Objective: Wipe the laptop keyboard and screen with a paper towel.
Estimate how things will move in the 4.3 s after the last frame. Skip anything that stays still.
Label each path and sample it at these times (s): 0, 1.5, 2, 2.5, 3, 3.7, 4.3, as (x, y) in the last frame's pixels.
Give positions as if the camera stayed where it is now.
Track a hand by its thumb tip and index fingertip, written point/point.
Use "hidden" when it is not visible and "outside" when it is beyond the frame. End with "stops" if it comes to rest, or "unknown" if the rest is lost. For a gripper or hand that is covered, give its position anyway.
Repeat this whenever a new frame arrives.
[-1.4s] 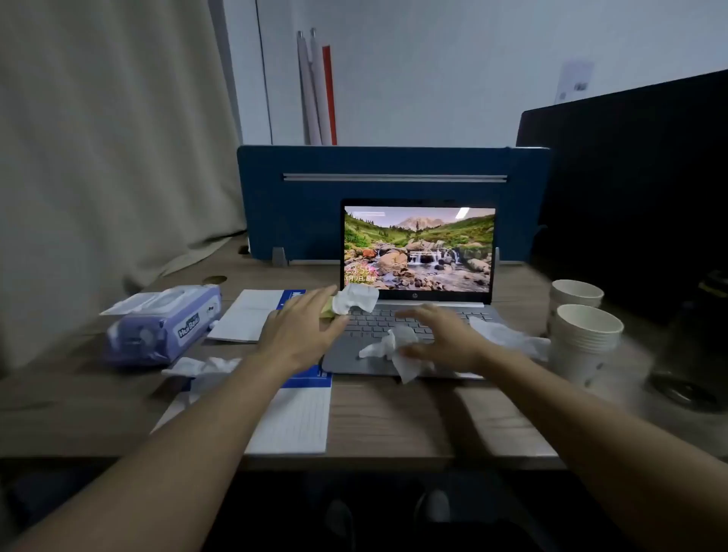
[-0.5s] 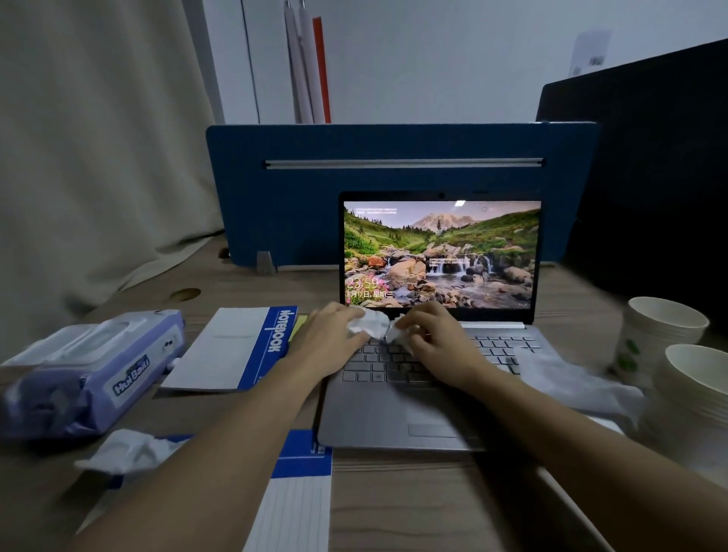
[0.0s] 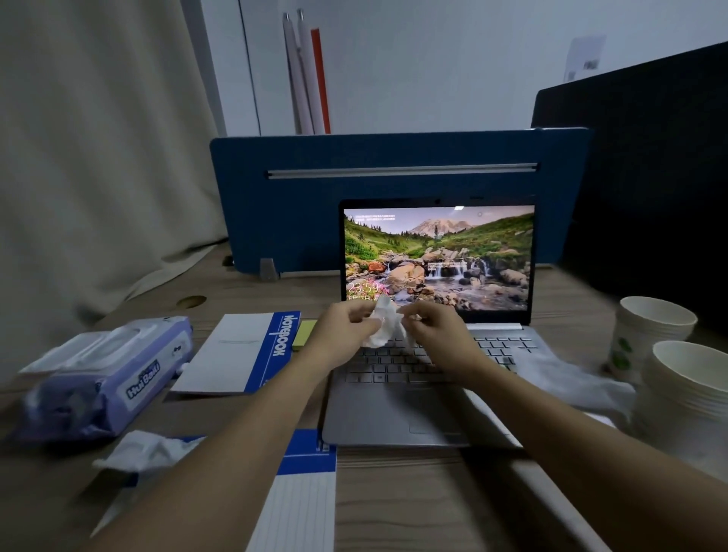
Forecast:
crumpled white paper towel wad: (384, 322) (400, 371) (392, 360) (385, 356) (239, 352) (137, 396) (301, 376)
loose white paper towel: (571, 384) (507, 367) (416, 366) hidden hidden hidden hidden
wrinkled white paper towel: (148, 455) (148, 455) (148, 455) (148, 455) (148, 455) (186, 453) hidden
left hand: (379, 317)/(381, 303) (399, 349)/(411, 356) (419, 389)/(390, 332) (374, 359)/(380, 339) (217, 357)/(228, 333) (110, 411)/(123, 370) (285, 370)/(294, 343)
right hand: (408, 318)/(397, 316) (483, 366)/(478, 357) (411, 362)/(423, 355) (443, 372)/(427, 368) (312, 402)/(303, 393) (237, 409)/(214, 414) (335, 364)/(327, 348)

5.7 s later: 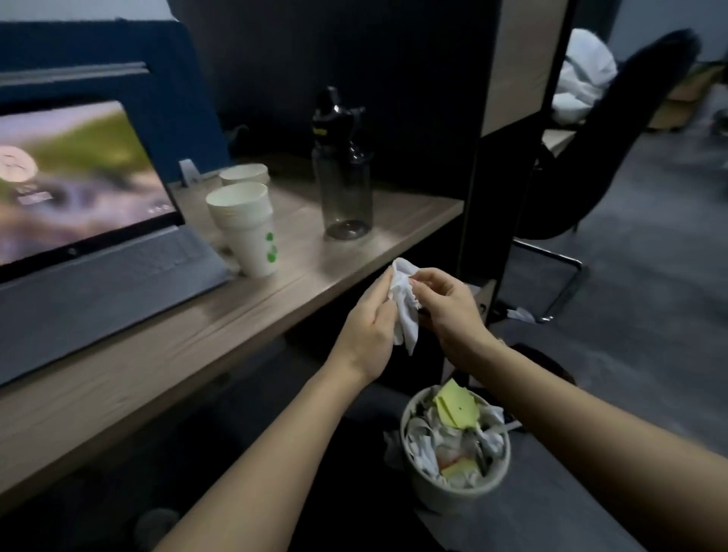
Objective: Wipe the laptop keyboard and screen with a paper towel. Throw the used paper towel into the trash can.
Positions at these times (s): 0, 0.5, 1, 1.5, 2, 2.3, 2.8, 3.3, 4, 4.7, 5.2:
crumpled white paper towel wad: (404, 303) (454, 415) (454, 434) (457, 449) (457, 449) (457, 449) hidden hidden hidden hidden hidden
silver HP laptop: (80, 248) (80, 248) (80, 248) (80, 248) (80, 248) (80, 248) (80, 248) (80, 248) (72, 257) (65, 257) (40, 272)
left hand: (393, 297)/(397, 265) (440, 394)/(448, 393) (435, 394)/(448, 408) (441, 381)/(442, 403) (402, 359)/(401, 350) (364, 307)/(369, 289) (0, 305)/(7, 287) outside outside outside outside
right hand: (407, 284)/(401, 287) (463, 401)/(455, 396) (476, 407)/(466, 413) (481, 400)/(472, 404) (444, 348)/(427, 351) (384, 292)/(366, 300) (134, 286)/(118, 292) (41, 219)/(35, 224) outside outside outside/(13, 188)

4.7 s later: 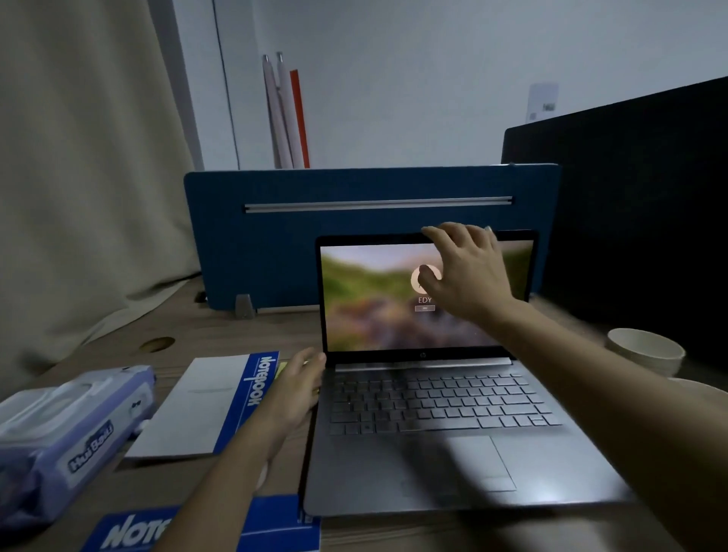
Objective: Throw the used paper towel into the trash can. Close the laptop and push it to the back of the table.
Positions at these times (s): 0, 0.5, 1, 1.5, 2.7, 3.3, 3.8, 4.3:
silver HP laptop: (427, 364) (445, 399) (454, 427) (445, 434) (406, 332) stops
small blue and white notebook: (210, 403) (210, 403) (210, 403) (210, 403) (210, 403) (210, 403) (210, 403) (227, 406)
left hand: (322, 353)/(326, 348) (288, 326)/(320, 336) (309, 339)/(321, 345) (311, 341)/(323, 349) (353, 362)/(340, 348) (360, 367)/(344, 350) (347, 373)/(339, 354) (248, 379)/(253, 375)
right hand: (423, 269)/(427, 232) (441, 330)/(459, 318) (444, 477)/(459, 431) (446, 517)/(442, 448) (398, 363)/(400, 338) (396, 357)/(399, 334) (386, 396)/(386, 368) (306, 444)/(306, 410)

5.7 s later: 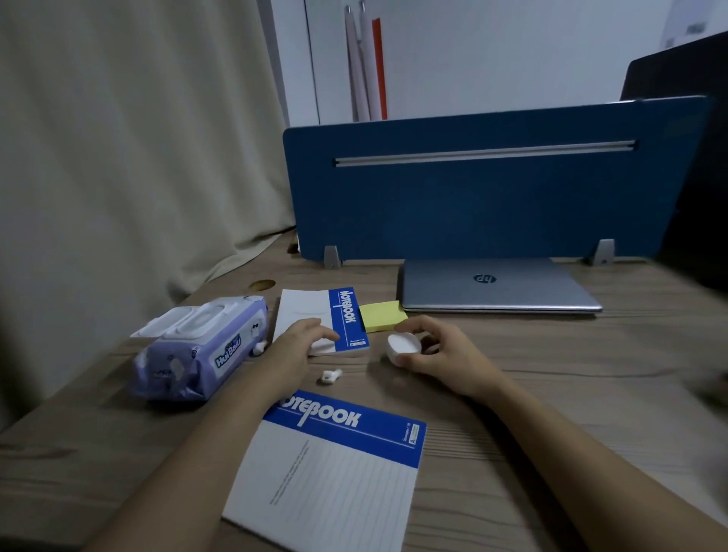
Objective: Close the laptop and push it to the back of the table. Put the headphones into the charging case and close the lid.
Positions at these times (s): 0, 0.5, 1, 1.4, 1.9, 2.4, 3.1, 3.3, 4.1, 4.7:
white earbud charging case: (404, 348) (407, 323) (399, 319) (398, 325) (398, 329) (389, 326) (406, 338) stops
white earbud: (330, 376) (330, 376) (330, 376) (330, 376) (330, 376) (330, 376) (330, 376) (330, 376) (330, 376) (385, 332)
small blue and white notebook: (321, 319) (322, 301) stops
left hand: (306, 351)/(338, 335) (336, 313)/(346, 294) (404, 335)/(400, 310) (401, 344)/(397, 315) (401, 348)/(399, 319) (392, 343)/(380, 311) (392, 351)/(394, 342) (389, 342)/(393, 336) (298, 334)/(304, 331) (292, 330)/(296, 322)
right hand: (393, 356)/(393, 329) (399, 331)/(401, 310) (404, 328)/(399, 313) (398, 336)/(398, 317) (400, 340)/(400, 323) (408, 322)/(414, 325) (422, 319)/(411, 309) (423, 313)/(415, 303) (349, 366)/(335, 356) (382, 338)/(367, 319)

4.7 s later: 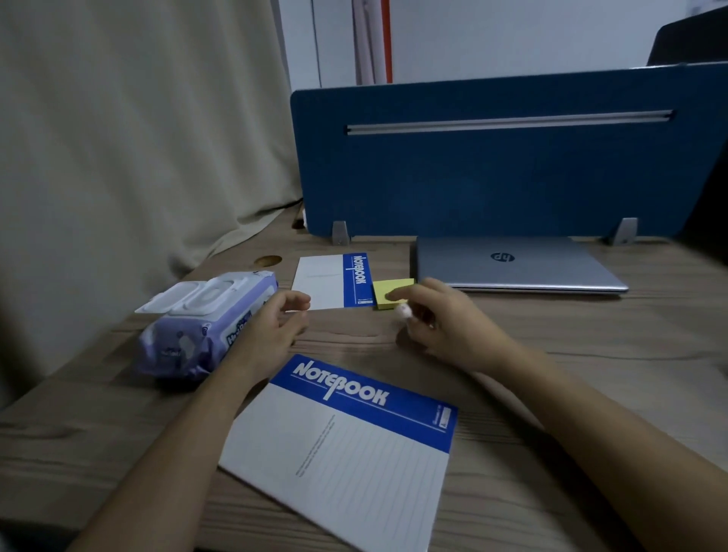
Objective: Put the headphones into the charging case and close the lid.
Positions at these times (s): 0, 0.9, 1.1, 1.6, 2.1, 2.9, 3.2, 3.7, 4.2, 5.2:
white earbud: (405, 311) (430, 321) (430, 321) (431, 323) (433, 325) (433, 325) hidden hidden hidden hidden
white earbud: (270, 326) (270, 326) (270, 326) (270, 326) (272, 330) (304, 329) (384, 314) (433, 310) (422, 313) (431, 319)
purple wet wipes pack: (208, 323) (208, 323) (208, 323) (199, 319) stops
left hand: (306, 307)/(310, 299) (301, 318)/(312, 314) (302, 313)/(311, 311) (257, 327)/(269, 313) (248, 327)/(258, 305) (243, 330)/(253, 302) (265, 330)/(277, 304) (360, 312)/(373, 289) (357, 309)/(363, 287) (370, 315)/(380, 297)
right hand: (403, 316)/(387, 297) (429, 319)/(425, 312) (431, 312)/(424, 304) (349, 336)/(345, 318) (275, 333)/(276, 313) (296, 335)/(290, 316) (377, 318)/(370, 303) (434, 313)/(422, 300) (419, 316)/(423, 307) (426, 322)/(427, 314)

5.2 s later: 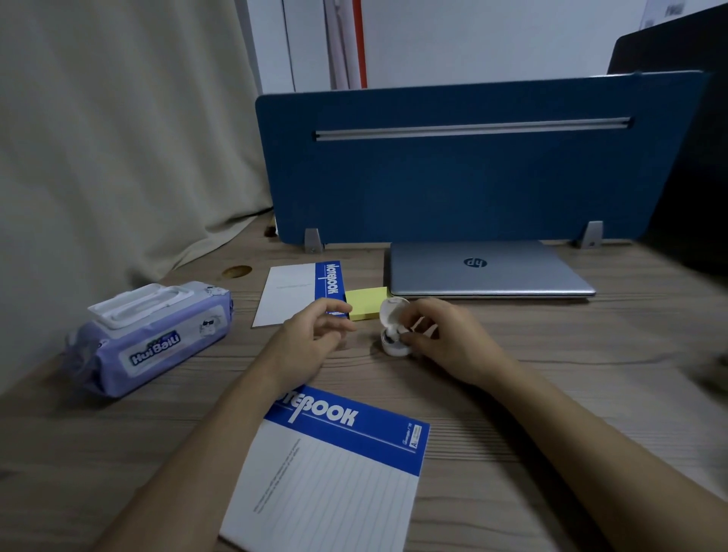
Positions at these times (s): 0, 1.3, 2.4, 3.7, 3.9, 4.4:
white earbud charging case: (395, 331) (398, 343) (391, 332) (384, 347) stops
white earbud: (403, 330) (420, 314) hidden (395, 328) (384, 337) (379, 351)
left hand: (340, 328)/(350, 309) (382, 334)/(379, 306) (388, 324)/(389, 309) (365, 316)/(374, 317) stops
right hand: (397, 334)/(397, 325) (416, 318)/(414, 309) (399, 325)/(394, 319) (392, 336)/(395, 327) (382, 343)/(383, 337) (424, 335)/(419, 324)

